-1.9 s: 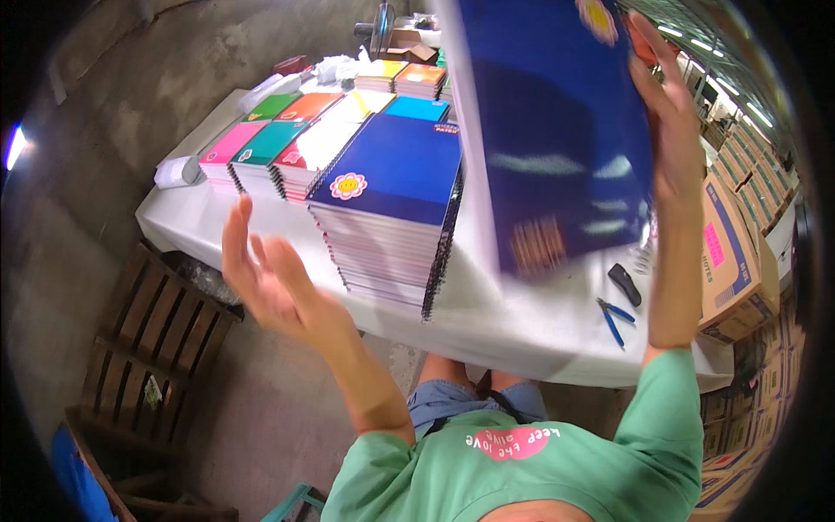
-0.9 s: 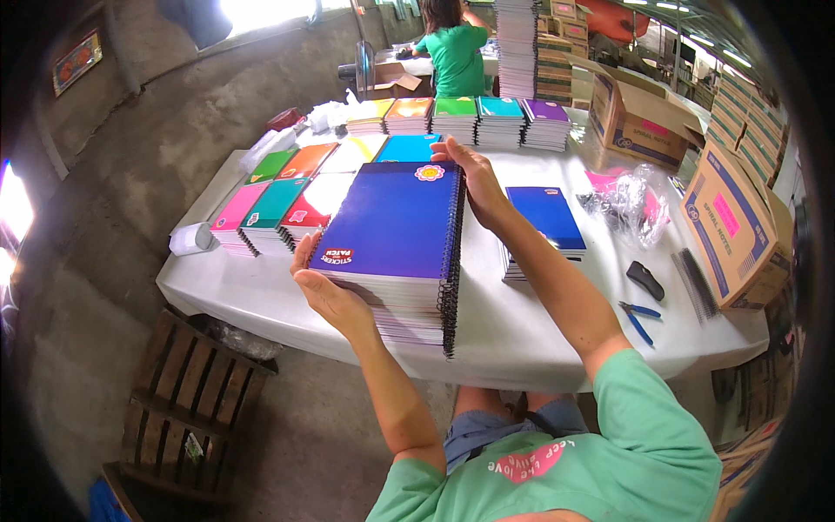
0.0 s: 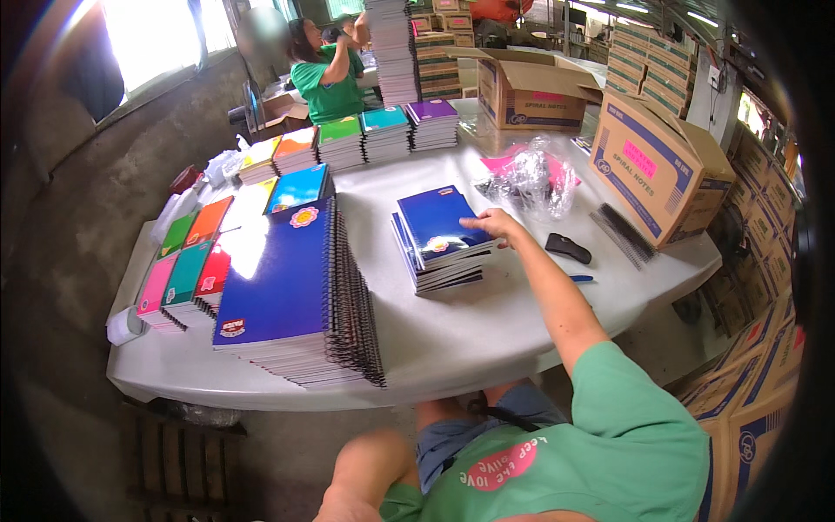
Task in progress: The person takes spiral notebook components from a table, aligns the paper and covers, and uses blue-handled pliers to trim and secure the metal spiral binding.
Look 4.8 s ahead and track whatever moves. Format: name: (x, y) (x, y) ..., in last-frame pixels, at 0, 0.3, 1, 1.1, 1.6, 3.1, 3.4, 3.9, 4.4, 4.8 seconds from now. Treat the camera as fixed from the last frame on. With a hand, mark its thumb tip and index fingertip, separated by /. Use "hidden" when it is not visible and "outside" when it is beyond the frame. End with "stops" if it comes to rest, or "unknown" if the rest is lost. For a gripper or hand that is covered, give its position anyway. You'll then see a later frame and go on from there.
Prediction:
blue notebook with flower sticker: (441, 222) (473, 207) (526, 246) (525, 262) (487, 323) (476, 325) (476, 328) (478, 329) (474, 333) (469, 336)
black rubber coil-spinning pad: (568, 248) (568, 248) (568, 248) (568, 248) (568, 248) (568, 248) (568, 248) (567, 245) (590, 289) (555, 285)
black spiral binding coil: hidden hidden hidden hidden hidden (547, 291) (558, 283) (573, 313) (563, 316) (551, 324)
right hand: (462, 228)/(477, 225) (492, 222)/(500, 202) (558, 284)/(561, 254) (581, 245)/(587, 224) (599, 221)/(597, 202) (553, 302)/(536, 288) (543, 291)/(534, 276) (582, 257)/(577, 245) (560, 304)/(548, 306) (549, 307)/(540, 301)

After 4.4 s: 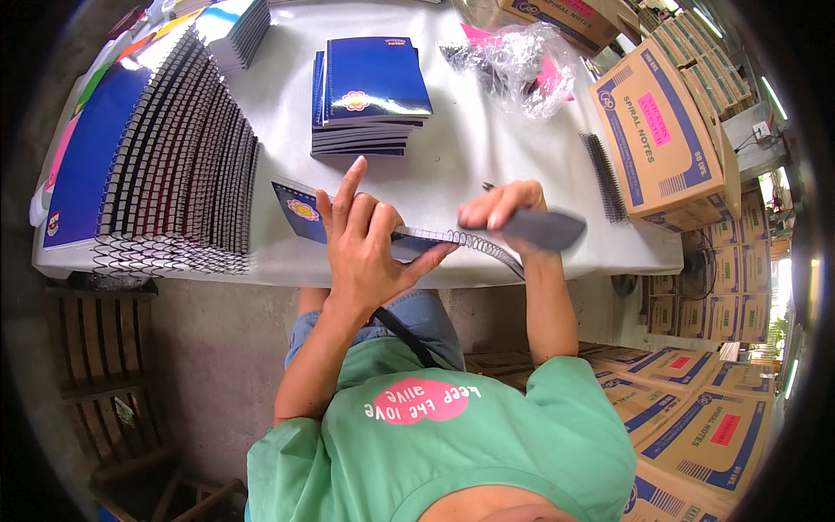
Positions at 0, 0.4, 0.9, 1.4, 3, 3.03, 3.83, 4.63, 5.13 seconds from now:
blue notebook with flower sticker: (368, 224) (357, 228) (360, 236) (362, 243) (365, 246) (367, 247) (374, 188) (401, 161) (148, 279)
blue-handled pliers: (491, 189) (491, 189) (491, 189) (491, 189) (491, 189) (491, 189) (450, 233) (390, 260) (501, 219)
black rubber coil-spinning pad: (538, 228) (491, 201) (494, 207) (396, 223) (419, 143) (450, 124) (525, 142) stops
black spiral binding coil: (488, 248) (468, 252) (475, 248) (456, 264) (373, 248) (374, 249) (374, 163) (405, 151) hidden
left hand: (440, 243)/(393, 229) (438, 257)/(393, 196) (397, 244)/(345, 206) (387, 252)/(331, 224) (330, 223)/(296, 205) (323, 215)/(299, 207) (340, 196)/(329, 179) (362, 208)/(356, 176) (178, 227)/(100, 188)
right hand: (490, 230)/(472, 225) (474, 226)/(463, 214) (452, 220)/(442, 207) (417, 218)/(394, 205) (432, 150)/(413, 128) (460, 135)/(448, 108) (430, 251)/(435, 202) (412, 265)/(384, 241) (541, 163)/(511, 121)

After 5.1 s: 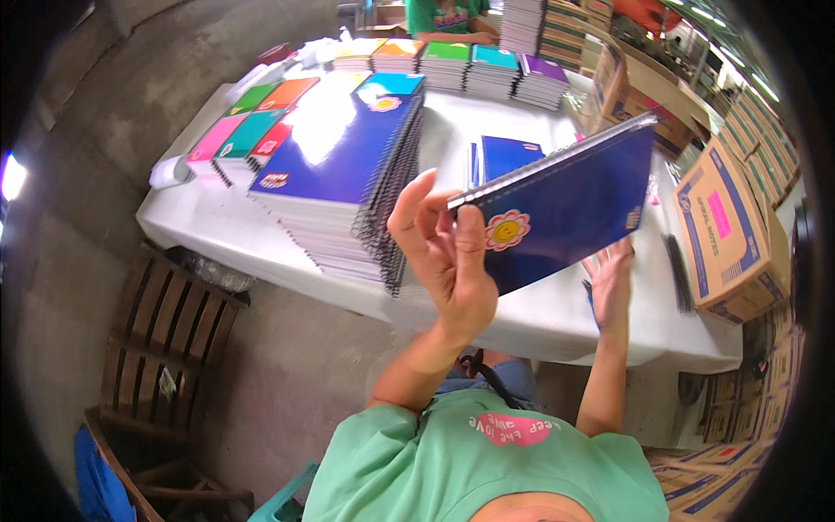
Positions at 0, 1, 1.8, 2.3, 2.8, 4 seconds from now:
blue notebook with flower sticker: (561, 209) (344, 143) (335, 136) stops
blue notebook with flower sticker: (511, 155) (511, 155) (566, 183) (583, 227) (519, 278) (511, 272)
black spiral binding coil: (555, 159) (400, 159) (394, 146) hidden hidden hidden
left hand: (472, 217)/(420, 173) (247, 179)/(270, 160) (532, 267)/(495, 208) (538, 201)/(529, 183) (525, 276)/(541, 269) (542, 281)/(554, 265)
right hand: (632, 249)/(614, 220) (401, 88)/(396, 88) (587, 206)/(594, 206) (584, 296)/(590, 272) (660, 263)/(667, 254) (613, 276)/(598, 265)

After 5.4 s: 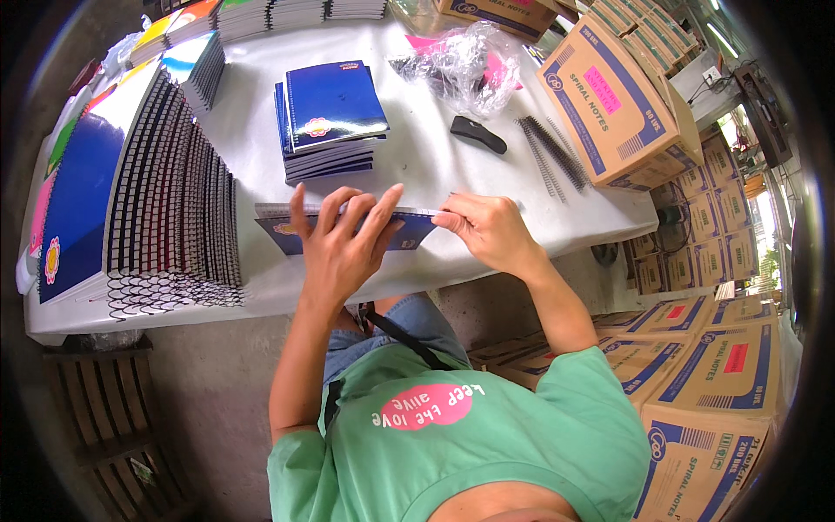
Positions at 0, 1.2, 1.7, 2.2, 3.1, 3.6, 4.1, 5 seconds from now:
black rubber coil-spinning pad: (478, 134) (478, 134) (478, 134) (474, 133) (424, 215) (462, 224) (410, 189) (388, 195)
black spiral binding coil: (441, 213) (452, 203) (463, 219) (477, 229) (460, 239) (448, 248) (441, 244) (425, 215)
left hand: (395, 220)/(395, 187) (385, 214)/(377, 192) (415, 210)/(376, 211) (411, 226)/(374, 220) (411, 240)/(362, 236) (412, 252)/(363, 196) (362, 222)/(311, 204) (377, 229)/(319, 209)
right hand: (436, 231)/(441, 205) (443, 212)/(438, 196) (433, 209)/(435, 196) (484, 145)/(486, 119) (426, 216)/(419, 207) (445, 226)/(438, 215) (416, 200)/(399, 181) (390, 199)/(373, 193)

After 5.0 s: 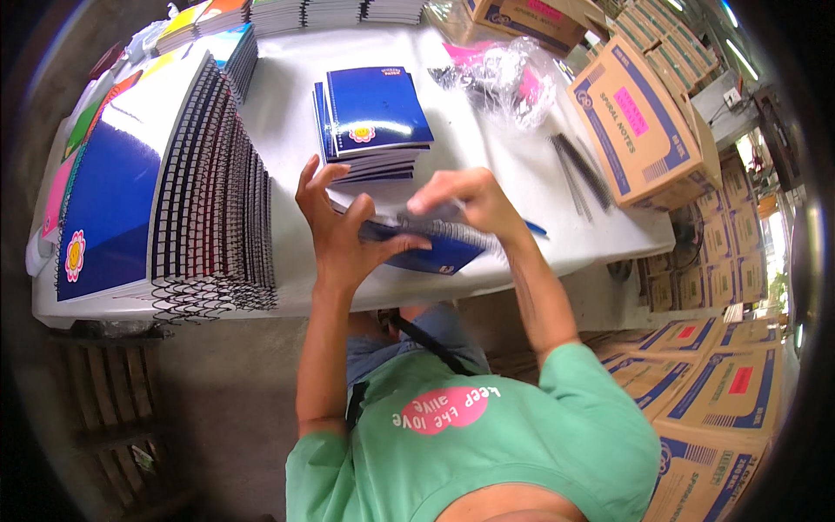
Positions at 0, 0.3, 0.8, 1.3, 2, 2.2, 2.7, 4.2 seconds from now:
blue notebook with flower sticker: (411, 244) (416, 245) (400, 232) (405, 234) (399, 230) (405, 229) (411, 229) (422, 267)
black rubber coil-spinning pad: (437, 213) (455, 146) (434, 139) (434, 139) (434, 139) (434, 139) (434, 139) (508, 122)
black spiral binding coil: (470, 235) (473, 228) (468, 202) (481, 213) (467, 200) (480, 211) (472, 216) (485, 260)
left hand: (422, 245)/(365, 221) (418, 236)/(376, 222) (416, 226)/(403, 209) (415, 230)/(405, 213) (414, 224)/(401, 214) (411, 219)/(400, 208) (415, 217)/(404, 214) (425, 269)/(378, 245)
right hand: (435, 216)/(420, 210) (469, 176)/(466, 143) (444, 221)/(440, 202) (444, 219)/(447, 197) (431, 215)/(428, 201) (426, 223)/(426, 206) (438, 221)/(431, 207) (508, 138)/(500, 120)

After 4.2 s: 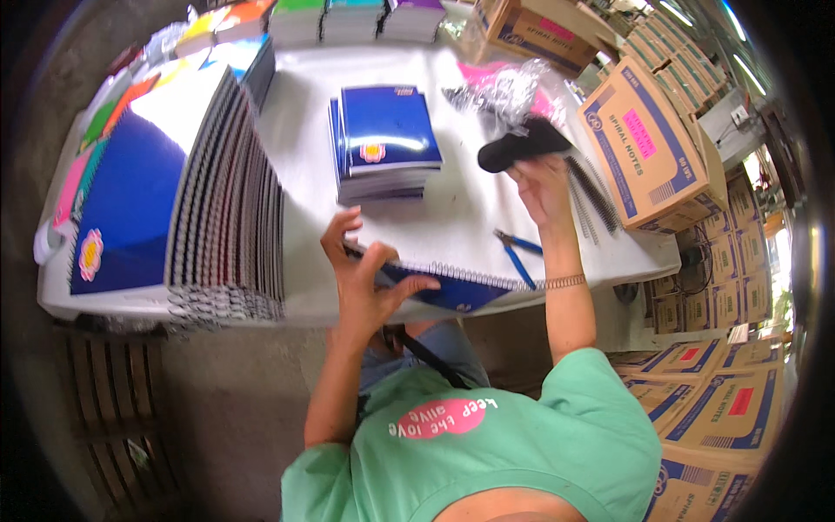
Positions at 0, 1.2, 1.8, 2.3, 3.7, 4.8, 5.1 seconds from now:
blue notebook with flower sticker: (431, 283) (440, 282) (431, 222) (445, 211) hidden (137, 179) (135, 174)
blue-handled pliers: (517, 253) (517, 253) (512, 257) (460, 287) (543, 247) stops
black rubber coil-spinning pad: (522, 144) (401, 237) (526, 184) stops
black spiral binding coil: (493, 279) (442, 269) (436, 218) (450, 208) hidden (200, 170) (188, 168)
left hand: (433, 286)/(389, 260) (420, 266)/(351, 217) (404, 242)/(393, 220) (420, 251)/(414, 222) unknown
right hand: (521, 159)/(515, 141) (423, 240)/(395, 226) (512, 270)/(521, 243) (452, 302)/(443, 265) unknown

